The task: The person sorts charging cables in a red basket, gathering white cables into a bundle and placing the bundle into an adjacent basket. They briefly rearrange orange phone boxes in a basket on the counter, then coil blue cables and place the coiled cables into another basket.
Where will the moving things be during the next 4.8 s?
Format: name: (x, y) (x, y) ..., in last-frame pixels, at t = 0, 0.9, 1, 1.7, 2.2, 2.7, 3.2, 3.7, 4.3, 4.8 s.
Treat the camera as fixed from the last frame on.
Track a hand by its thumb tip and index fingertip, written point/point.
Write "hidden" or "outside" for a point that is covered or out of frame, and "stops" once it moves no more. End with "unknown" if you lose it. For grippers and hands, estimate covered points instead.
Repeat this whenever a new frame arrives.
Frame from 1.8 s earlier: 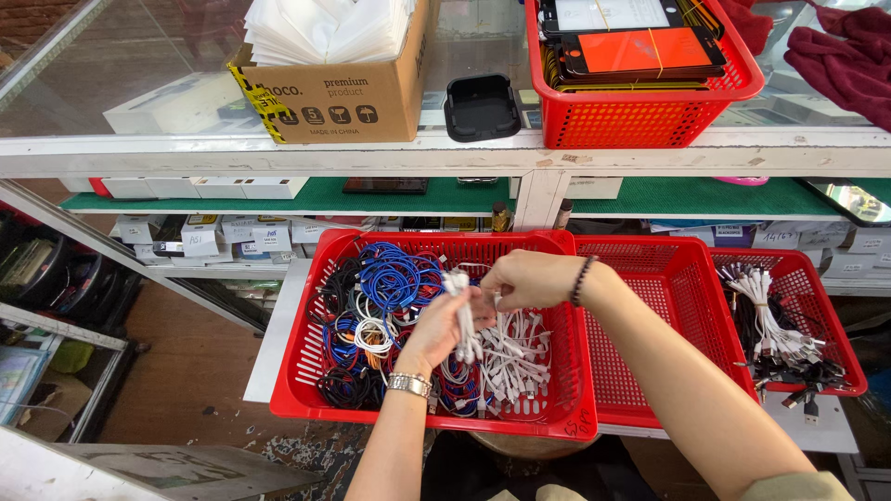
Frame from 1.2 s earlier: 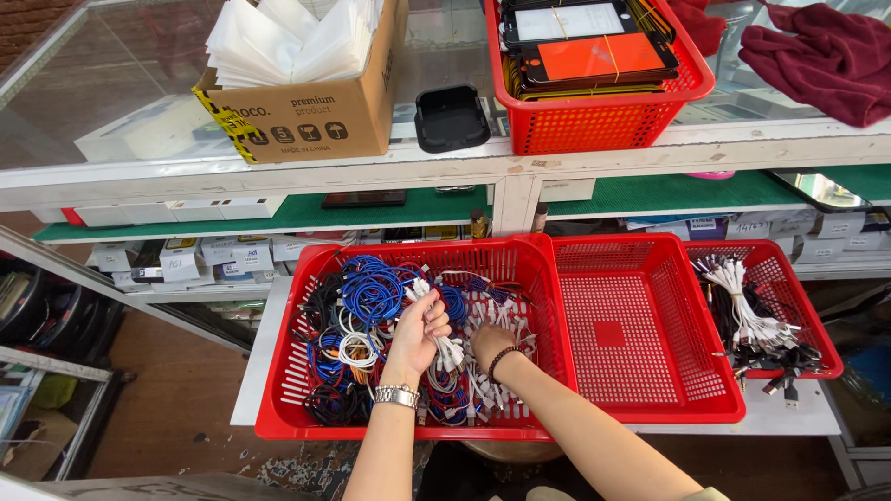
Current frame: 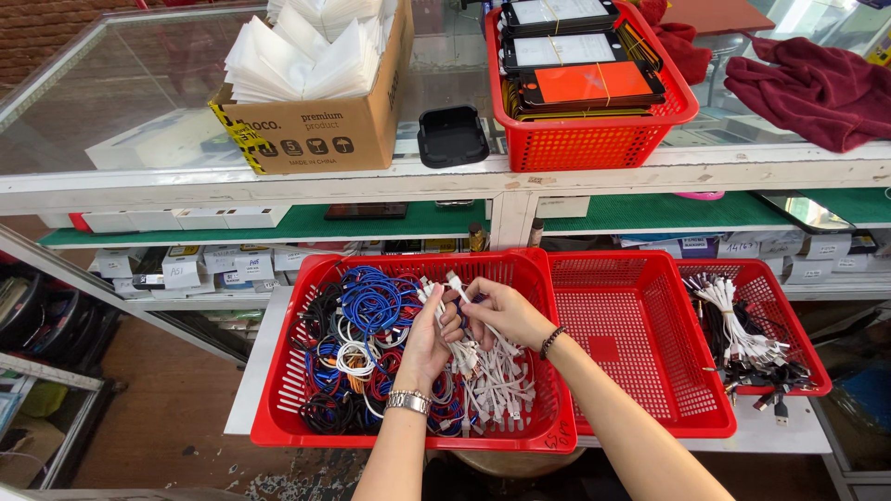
bundle of short white cables: (450, 328) (460, 348) (449, 346) (424, 342) (457, 329) (431, 319) (415, 329) (451, 337) (449, 337) (431, 327)
left hand: (435, 292)/(454, 299) (455, 308)/(468, 317) (439, 308)/(457, 320) (413, 305)/(426, 305) (452, 296)/(469, 289) (417, 293)/(430, 301) (400, 297)/(413, 308) (423, 294)/(457, 315) (439, 291)/(459, 315) (418, 297)/(435, 311)
right hand: (465, 308)/(468, 310) (457, 312)/(458, 296) (461, 309)/(461, 296) (481, 332)/(491, 330) (502, 265)/(506, 262) (466, 313)/(468, 311) (492, 352)/(504, 343) (454, 323)/(457, 329) (453, 313)/(457, 316) (481, 310)/(487, 312)

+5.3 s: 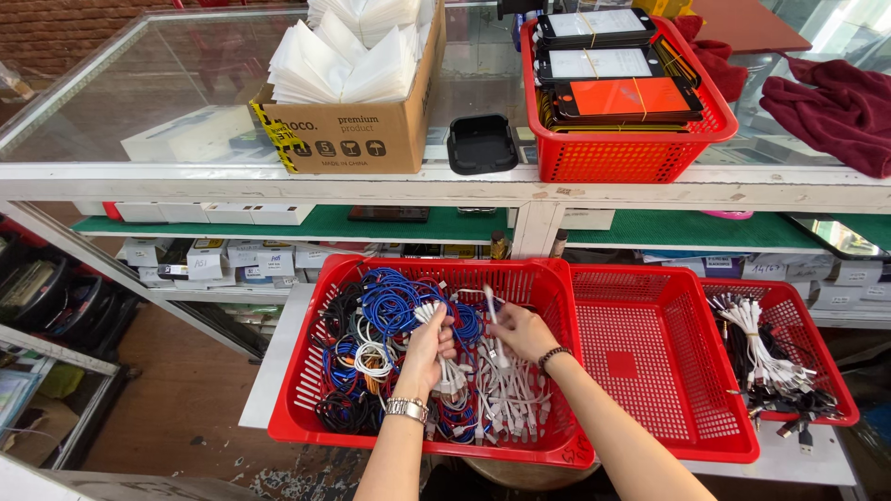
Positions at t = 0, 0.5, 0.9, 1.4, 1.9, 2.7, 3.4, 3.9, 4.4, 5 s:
bundle of short white cables: (440, 348) (438, 341) (429, 353) (464, 333) (428, 336) (465, 348) (433, 334) (449, 347) (462, 345) (433, 344)
left hand: (441, 305)/(451, 324) (427, 313)/(440, 327) (417, 318)/(429, 332) (465, 299)/(481, 311) (401, 303)/(415, 314) (439, 294)/(465, 321) (420, 295)/(428, 309) (439, 305)/(447, 324) (461, 309)/(475, 319) (425, 308)/(429, 321)
right hand: (488, 329)/(499, 329) (482, 307)/(482, 307) (485, 277)/(477, 275) (472, 322)/(480, 309) (485, 327)/(484, 337) (492, 303)/(493, 298) (487, 344)/(502, 337) (491, 290)/(498, 283) (471, 354)/(461, 345) (496, 350)/(502, 344)

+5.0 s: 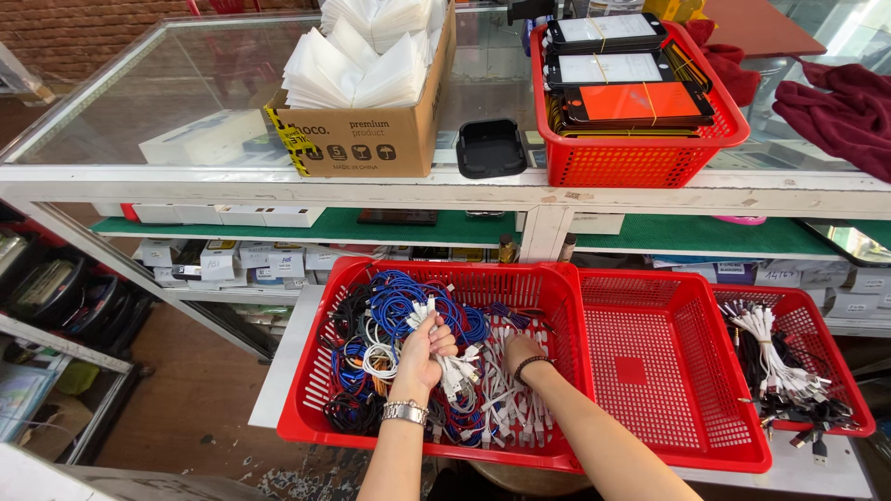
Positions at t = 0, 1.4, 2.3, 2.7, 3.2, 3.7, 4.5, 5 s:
bundle of short white cables: (440, 347) (444, 354) (451, 342) (446, 349) (444, 345) (481, 373) (465, 359) (442, 348)
left hand: (432, 310)/(437, 323) (433, 314)/(442, 329) (437, 307)/(447, 324) (437, 307)/(444, 325) (431, 297)/(445, 320) (460, 303)/(499, 330) (472, 330)/(482, 342) (446, 314)/(456, 321)
right hand: (503, 354)/(509, 347) (497, 302)/(506, 301) (507, 325)/(514, 325) (492, 346)/(502, 347) (493, 320)/(484, 318) (483, 371)/(471, 354) (474, 327)/(466, 300) (516, 395)/(518, 386)

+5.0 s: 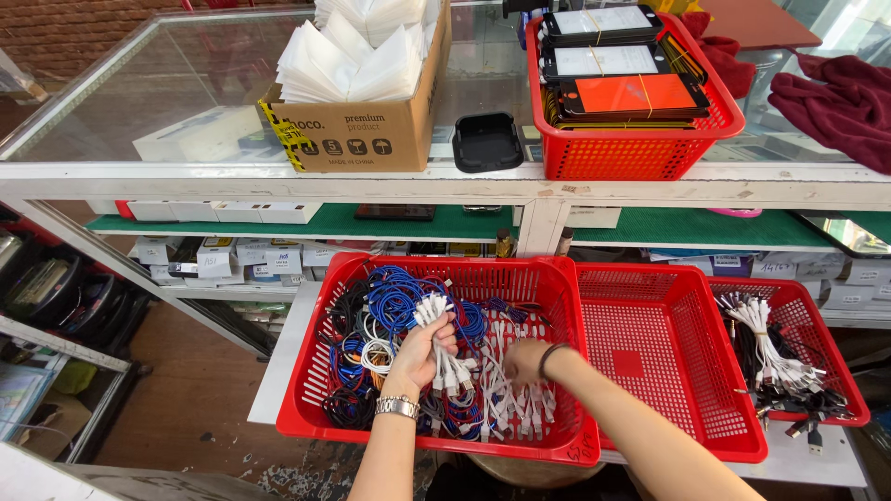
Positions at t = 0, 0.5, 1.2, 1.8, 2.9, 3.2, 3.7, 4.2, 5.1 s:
bundle of short white cables: (440, 344) (477, 342) (487, 353) (504, 362) (635, 342) (646, 371) (644, 369) (660, 379) (660, 379)
thin stack of orange phone screen panels: (633, 95) (633, 95) (633, 95) (633, 95) (633, 95) (633, 95) (633, 95) (633, 95) (617, 83)
thin yellow rubber band: (646, 95) (646, 95) (646, 95) (646, 95) (646, 95) (646, 95) (646, 95) (646, 95) (661, 78)
left hand: (444, 310)/(453, 317) (481, 309)/(492, 324) (493, 327)/(503, 334) (526, 339)/(528, 351) (648, 313)/(658, 318) (655, 344)/(643, 348) (615, 306)/(616, 314) (583, 124)/(566, 100) (574, 105)/(557, 102)
right hand: (514, 389)/(516, 381) (471, 336)/(481, 337) (474, 318)/(485, 312) (491, 317)/(503, 317) (625, 355)/(634, 337) (628, 377)/(644, 378) (628, 371)/(653, 368) (633, 209)/(636, 214) (619, 189)/(601, 188)

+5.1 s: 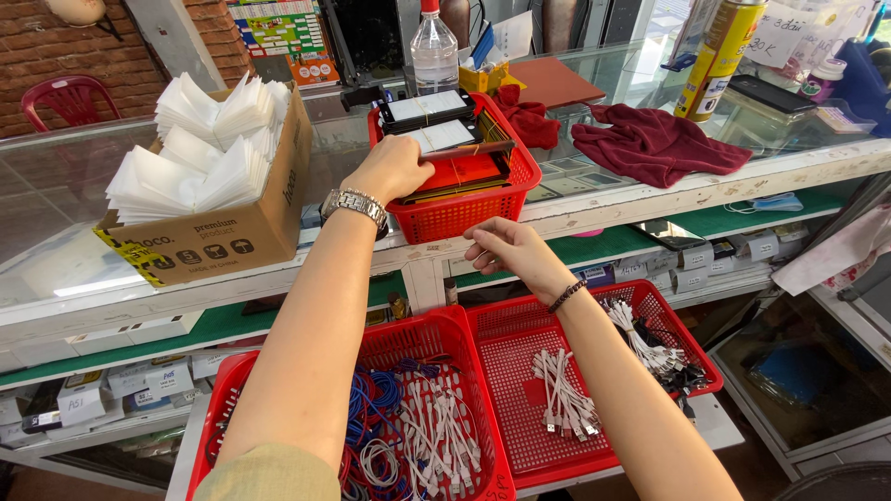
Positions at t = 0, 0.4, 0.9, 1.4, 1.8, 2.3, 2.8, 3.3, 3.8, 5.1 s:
bundle of short white cables: (561, 391) (561, 391) (561, 391) (561, 391) (561, 391) (561, 391) (561, 391) (561, 391) (551, 385) (441, 385)
thin stack of orange phone screen panels: (452, 150) (467, 145) (482, 321) (470, 354) (463, 350) (466, 142) (451, 167) (440, 163) (442, 152) (442, 152)
thin yellow rubber band: (473, 148) (476, 142) (483, 316) (475, 341) (513, 288) hidden hidden hidden hidden hidden
left hand: (427, 171)/(415, 170) (420, 180)/(416, 140) (469, 315)/(496, 315) (479, 366)/(487, 358) (464, 361)/(491, 367) (394, 143)/(393, 135) (419, 185)/(414, 173) (439, 177)/(411, 158) (546, 371)/(543, 372) (464, 356)/(457, 362)
right hand: (479, 235)/(468, 235) (512, 190)/(494, 180) (512, 309)/(502, 273) (475, 343)/(480, 344) (530, 272)/(509, 276) (508, 123)/(502, 128) (477, 162)/(505, 148) (581, 220)/(571, 238) (531, 393)/(572, 375) (421, 317)/(406, 297)

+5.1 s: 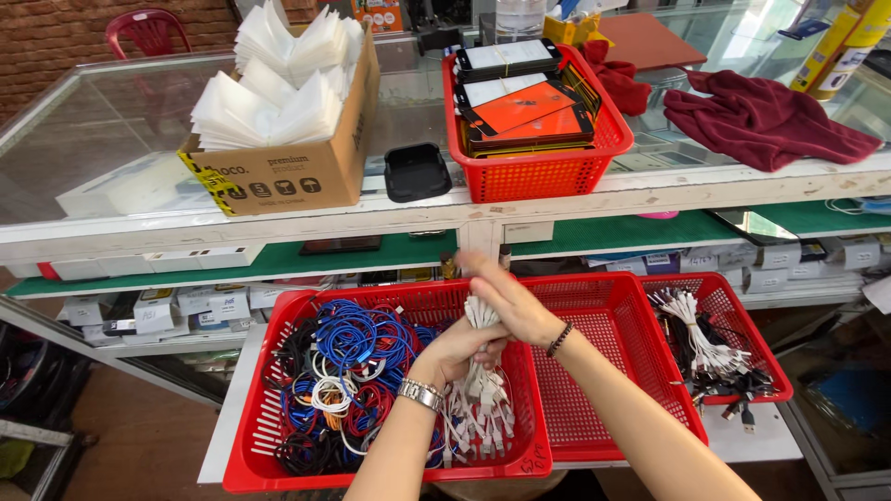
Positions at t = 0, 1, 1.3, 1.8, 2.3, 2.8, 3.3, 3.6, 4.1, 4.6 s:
bundle of short white cables: (484, 351) (473, 371) (464, 366) (474, 362) (478, 365) (477, 356) (455, 339) (463, 337) (425, 318) (466, 329)
left hand: (509, 326)/(500, 330) (488, 335)/(490, 348) (472, 319)/(494, 331) (503, 342)/(491, 355) (492, 349)/(491, 346) (488, 348)/(499, 359) (460, 343)/(446, 345) (467, 342)/(458, 343) (432, 308)/(441, 319) (471, 330)/(480, 336)
right hand: (472, 281)/(458, 258) (495, 315)/(489, 308) (485, 315)/(481, 312) (454, 335)/(447, 314) (459, 328)/(465, 324) (459, 323)/(466, 320) (486, 321)/(476, 285) (464, 346)/(471, 318) (492, 330)/(496, 349) (510, 313)/(496, 283)

